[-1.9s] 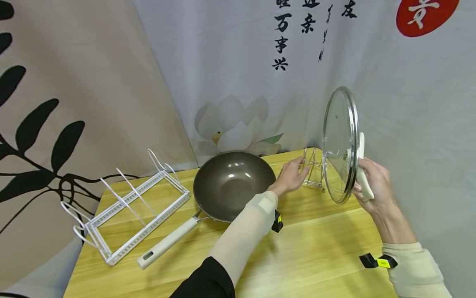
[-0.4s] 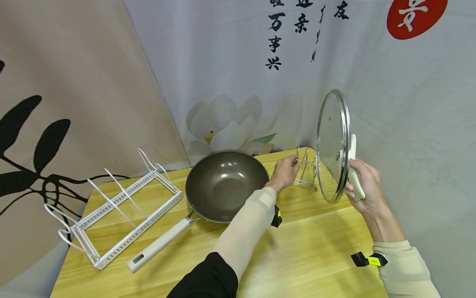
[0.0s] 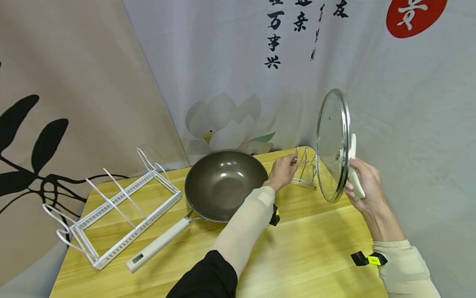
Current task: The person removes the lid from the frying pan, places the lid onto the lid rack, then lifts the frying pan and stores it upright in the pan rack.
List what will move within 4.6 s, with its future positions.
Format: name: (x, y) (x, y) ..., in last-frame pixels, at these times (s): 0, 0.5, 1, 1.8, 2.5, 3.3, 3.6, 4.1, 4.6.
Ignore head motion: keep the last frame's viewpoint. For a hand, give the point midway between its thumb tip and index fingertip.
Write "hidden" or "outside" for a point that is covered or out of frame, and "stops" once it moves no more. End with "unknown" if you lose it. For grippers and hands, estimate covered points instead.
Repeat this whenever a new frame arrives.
glass pan lid with white handle: (334, 147) (335, 146) (337, 144) (337, 139) (337, 136) (331, 134) (328, 135) (325, 137) (323, 140)
right hand: (340, 159) (342, 159) (342, 157) (340, 152) (340, 148) (335, 146) (333, 145) (330, 146) (327, 148)

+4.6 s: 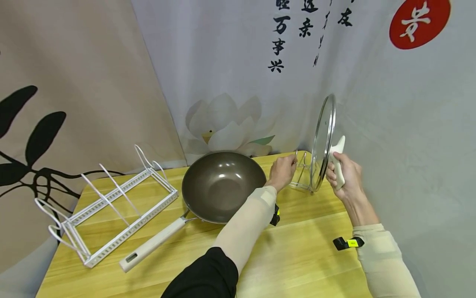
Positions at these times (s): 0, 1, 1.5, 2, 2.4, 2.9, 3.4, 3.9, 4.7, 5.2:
glass pan lid with white handle: (324, 145) (319, 148) (318, 149) (317, 149) (316, 149) (314, 150) (314, 150) (313, 150) (312, 150) (308, 149)
right hand: (327, 153) (323, 156) (321, 156) (318, 156) (317, 156) (316, 157) (315, 156) (315, 156) (313, 155) (309, 154)

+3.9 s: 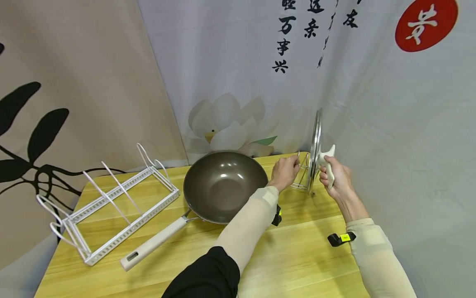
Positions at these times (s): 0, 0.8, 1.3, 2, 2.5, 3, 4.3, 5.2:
glass pan lid with white handle: (316, 151) (315, 151) (311, 150) (308, 151) (305, 151) (301, 152) stops
right hand: (318, 157) (316, 156) (312, 155) (310, 155) (306, 156) (302, 155) stops

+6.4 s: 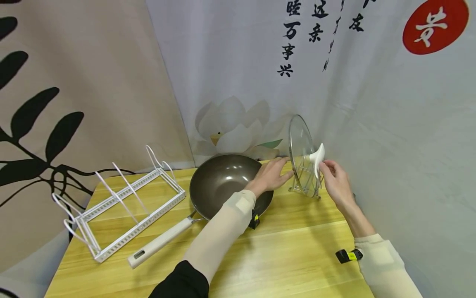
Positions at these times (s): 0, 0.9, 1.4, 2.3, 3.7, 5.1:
left hand: (287, 164) (273, 166) (266, 169) (252, 177) (218, 191) (179, 213)
right hand: (319, 161) (316, 161) (309, 163) (297, 169) (263, 188) (249, 201)

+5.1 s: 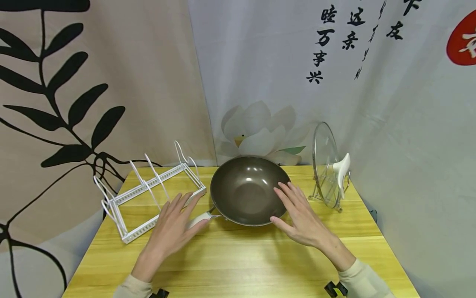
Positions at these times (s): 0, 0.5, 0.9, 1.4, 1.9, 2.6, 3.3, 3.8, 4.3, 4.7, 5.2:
left hand: (201, 207) (193, 214) (193, 218) (192, 223) (193, 226) (192, 229) (194, 230) (196, 232) (197, 235) stops
right hand: (269, 203) (271, 206) (272, 208) (275, 207) (278, 208) (278, 208) (278, 207) (279, 206) (279, 204) stops

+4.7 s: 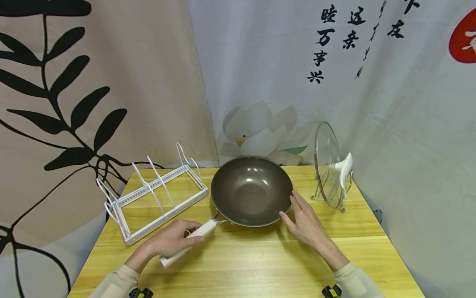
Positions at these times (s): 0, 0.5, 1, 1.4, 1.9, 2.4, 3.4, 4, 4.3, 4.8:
left hand: (201, 237) (202, 238) (204, 240) (206, 242) (208, 245) (210, 246) (215, 248) (218, 251) (220, 253) (224, 255)

